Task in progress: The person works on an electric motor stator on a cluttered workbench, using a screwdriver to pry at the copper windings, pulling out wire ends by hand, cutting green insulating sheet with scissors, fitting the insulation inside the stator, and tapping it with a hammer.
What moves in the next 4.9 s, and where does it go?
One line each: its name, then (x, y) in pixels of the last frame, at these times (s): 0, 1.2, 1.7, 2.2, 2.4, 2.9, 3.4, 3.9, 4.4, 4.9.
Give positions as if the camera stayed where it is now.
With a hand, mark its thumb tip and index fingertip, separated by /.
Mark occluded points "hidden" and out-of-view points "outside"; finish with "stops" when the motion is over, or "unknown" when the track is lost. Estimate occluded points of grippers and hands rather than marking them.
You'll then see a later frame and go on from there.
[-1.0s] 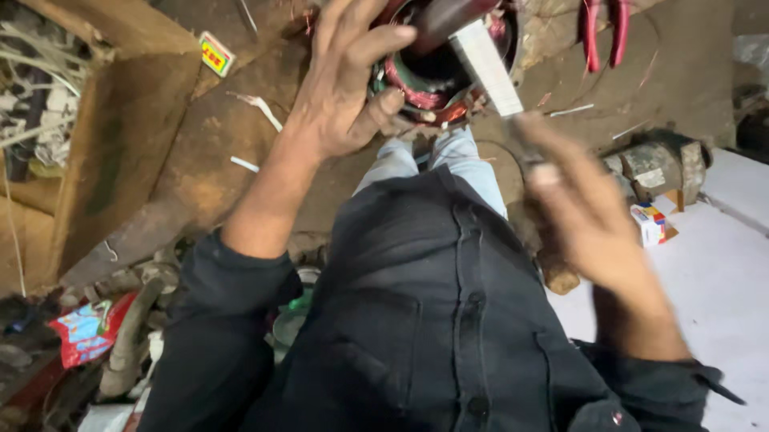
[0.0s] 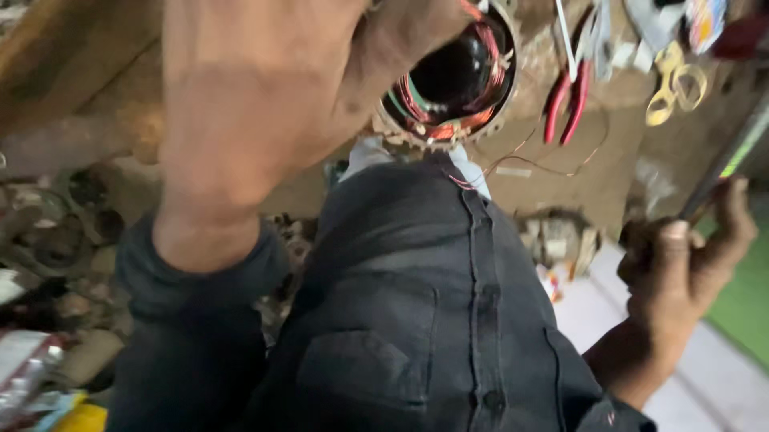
hammer with metal handle: (738, 150) (579, 81) stops
right hand: (668, 230)/(722, 197) outside outside (492, 106)/(516, 34) (438, 151)/(448, 96) (444, 133)/(449, 105) (433, 137)/(448, 108) (432, 144)/(451, 111) (426, 144)/(499, 89) (461, 80)/(478, 15)

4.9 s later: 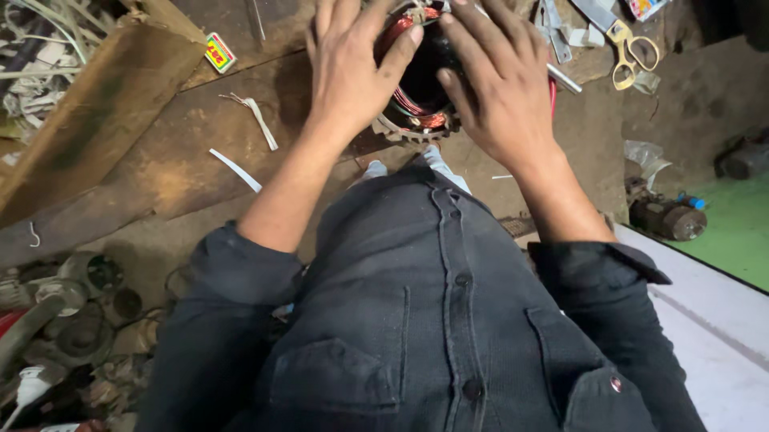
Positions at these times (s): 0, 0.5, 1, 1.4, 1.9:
left hand: (417, 33)/outside (419, 22)/outside (421, 19)/outside (405, 60)/(388, 11) (401, 73)/(412, 12)
right hand: (448, 76)/(452, 19) (471, 83)/(446, 15) (460, 85)/outside (459, 71)/(465, 16) (460, 73)/(459, 13)

